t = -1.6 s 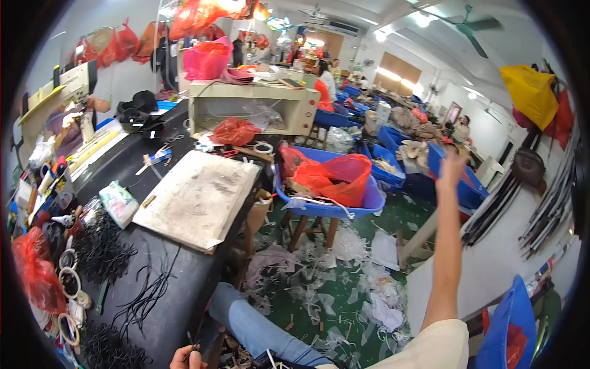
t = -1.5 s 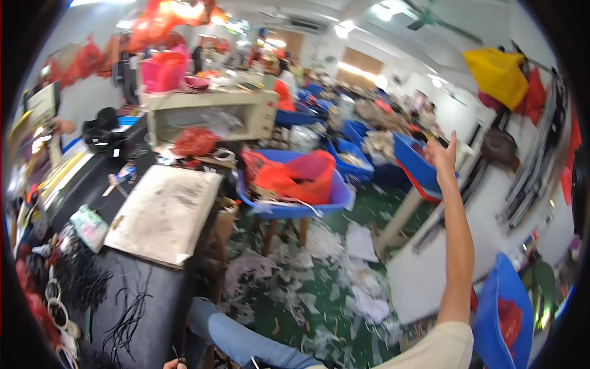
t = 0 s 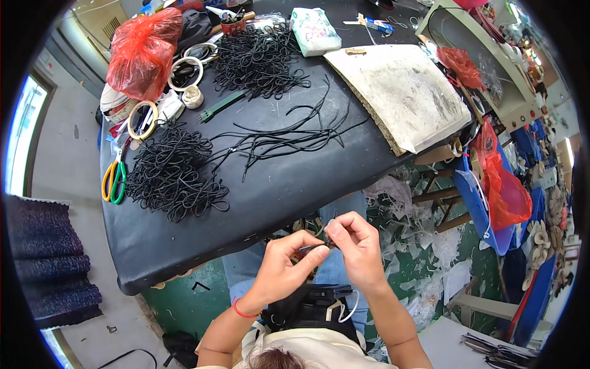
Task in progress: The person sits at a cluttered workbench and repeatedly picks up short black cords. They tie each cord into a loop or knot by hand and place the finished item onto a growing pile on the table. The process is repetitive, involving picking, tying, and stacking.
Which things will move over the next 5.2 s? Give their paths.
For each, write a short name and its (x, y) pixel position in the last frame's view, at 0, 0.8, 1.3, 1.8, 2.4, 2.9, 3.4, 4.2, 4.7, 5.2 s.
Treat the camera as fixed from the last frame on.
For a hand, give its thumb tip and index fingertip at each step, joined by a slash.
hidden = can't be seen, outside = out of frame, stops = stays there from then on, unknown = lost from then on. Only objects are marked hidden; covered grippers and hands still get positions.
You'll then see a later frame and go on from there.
short black cord: (326, 244) (306, 226) (309, 239) (318, 236) (310, 238) (306, 248) (309, 247) hidden hidden hidden
left hand: (324, 251)/(321, 248) (308, 233)/(314, 226) (312, 245)/(316, 247) (317, 243)/(319, 238) (308, 246)/(307, 243) (303, 251)/(303, 255) (307, 254)/(312, 253) (237, 205)/(236, 208) (242, 172)/(241, 153) (263, 192)/(275, 191)
right hand: (330, 225)/(331, 234) (331, 218)/(329, 216) (319, 220)/(311, 226) (322, 226)/(324, 235) (318, 238)/(315, 236) (314, 252)/(310, 248) (312, 229)/(320, 243) (300, 192)/(297, 193) (279, 160)/(275, 155) (289, 177)/(286, 170)

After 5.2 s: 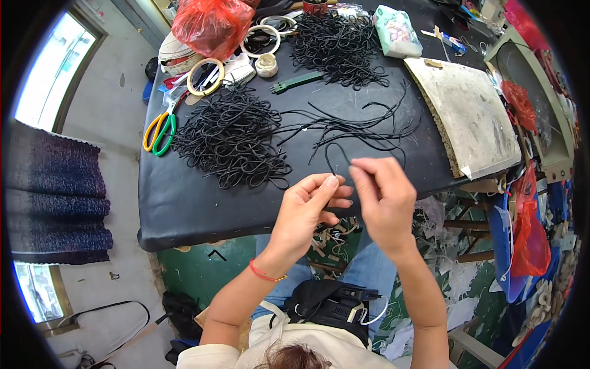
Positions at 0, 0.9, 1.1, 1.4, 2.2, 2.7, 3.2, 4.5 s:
short black cord: (336, 148) (352, 193) (358, 194) (357, 207) (357, 215) (362, 214) (361, 207) (352, 234)
left hand: (331, 179)/(341, 182) (343, 191)/(353, 193) (354, 201)/(362, 200) (344, 212)/(346, 208) (349, 214)/(357, 203) (355, 222)/(357, 205) (354, 218)/(355, 208) (351, 238)/(351, 222)
right hand: (362, 170)/(362, 163) (365, 198)/(368, 190) (367, 199)/(372, 193) (383, 211)/(380, 201) (364, 240)/(354, 225) (364, 228)/(370, 225) (362, 216)/(369, 219) (364, 217)/(360, 222)

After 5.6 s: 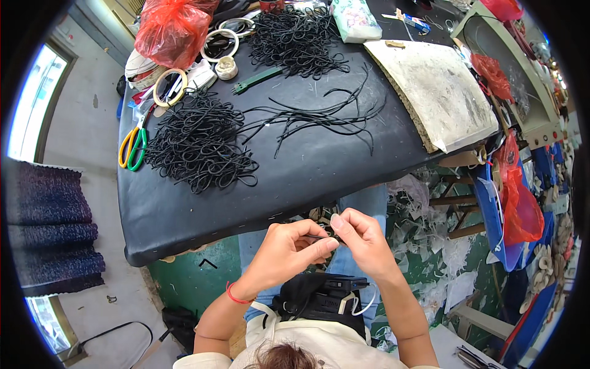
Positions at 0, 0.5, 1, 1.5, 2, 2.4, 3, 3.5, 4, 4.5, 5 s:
short black cord: (334, 238) (339, 232) (332, 226) (334, 213) (332, 212) (330, 214) (329, 200) (329, 218) (331, 217) (331, 205) (210, 169)
left hand: (334, 243)/(330, 241) (336, 241)/(339, 233) (326, 234)/(328, 228) (326, 220)/(329, 215) (321, 213)/(329, 206) (322, 214)/(326, 215) (324, 205)/(330, 193) (330, 217)/(337, 226) (329, 216)/(337, 218) (317, 201)/(327, 198) (225, 173)/(215, 168)
right hand: (336, 218)/(339, 237) (345, 210)/(351, 229) (345, 215)/(339, 225) (340, 212)/(340, 217) (344, 211)/(337, 216) (342, 206)/(335, 216) (345, 200)/(341, 207) (339, 198)/(328, 206) (345, 191)/(332, 199) (352, 195)/(338, 203) (336, 152)/(337, 147)

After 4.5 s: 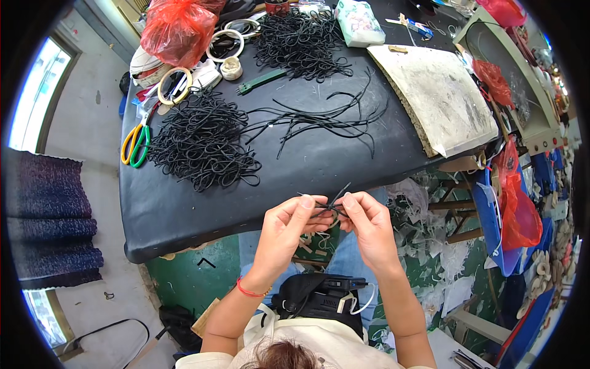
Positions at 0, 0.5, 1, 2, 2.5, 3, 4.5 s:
short black cord: (330, 207) (211, 169) hidden hidden hidden hidden hidden
left hand: (317, 202)/(326, 199) (226, 173)/(216, 168) (190, 158)/(171, 147) (326, 200)/(335, 200) (320, 196)/(328, 192) (319, 199)/(328, 203) (317, 209)/(319, 198)
right hand: (350, 196)/(337, 205) (336, 154)/(337, 150) (333, 86)/(335, 87) (355, 192)/(357, 184) (338, 206)/(339, 197) (340, 208)/(341, 198) (332, 221)/(330, 212)

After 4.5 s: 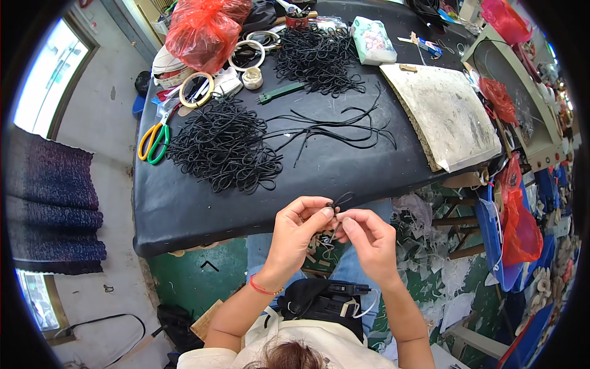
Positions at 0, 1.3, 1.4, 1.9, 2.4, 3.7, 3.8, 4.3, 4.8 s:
short black cord: (336, 207) (334, 225) (345, 230) (347, 227) (341, 231) (336, 215) (335, 210) (336, 225) (338, 234)
left hand: (329, 213)/(331, 204) (338, 231)/(332, 210) (340, 237)/(336, 212) (343, 237)/(343, 229) (341, 238)/(341, 238) (329, 215)/(331, 217) (329, 212)/(335, 210) (337, 227)/(342, 232) (336, 231)/(338, 237)
right hand: (342, 225)/(341, 217) (347, 215)/(344, 215) (352, 207)/(349, 212) (363, 199)/(358, 209) (349, 215)/(352, 225) (345, 228)/(338, 220) (342, 227)/(336, 220) (344, 220)/(339, 216) (353, 212)/(343, 218)

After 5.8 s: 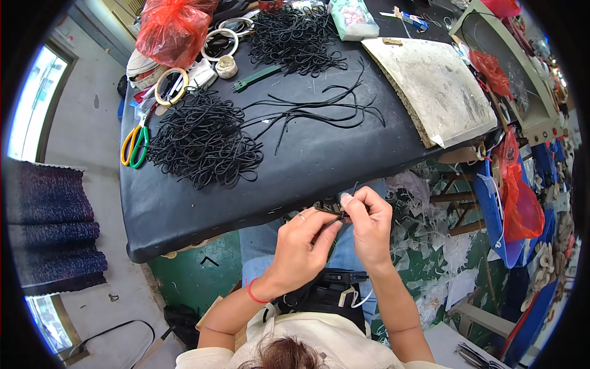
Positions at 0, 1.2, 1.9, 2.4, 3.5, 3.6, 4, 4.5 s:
short black cord: (342, 216) (321, 197) (310, 199) hidden hidden hidden hidden hidden
short black cord: hidden hidden hidden hidden hidden (319, 170) (349, 191) (312, 186)
left hand: (338, 224)/(335, 219) (292, 184)/(315, 189) (302, 202)/(306, 196) (211, 156)/(189, 145) (274, 166)/(270, 141) (302, 173)/(307, 155) (318, 213)/(329, 210) (306, 192)/(317, 188)
right hand: (345, 194)/(350, 213) (344, 192)/(330, 194) (318, 206)/(312, 201) (310, 114)/(314, 110) (341, 119)/(323, 99) (349, 166)/(334, 146) (379, 181)/(385, 169) (326, 202)/(324, 190)

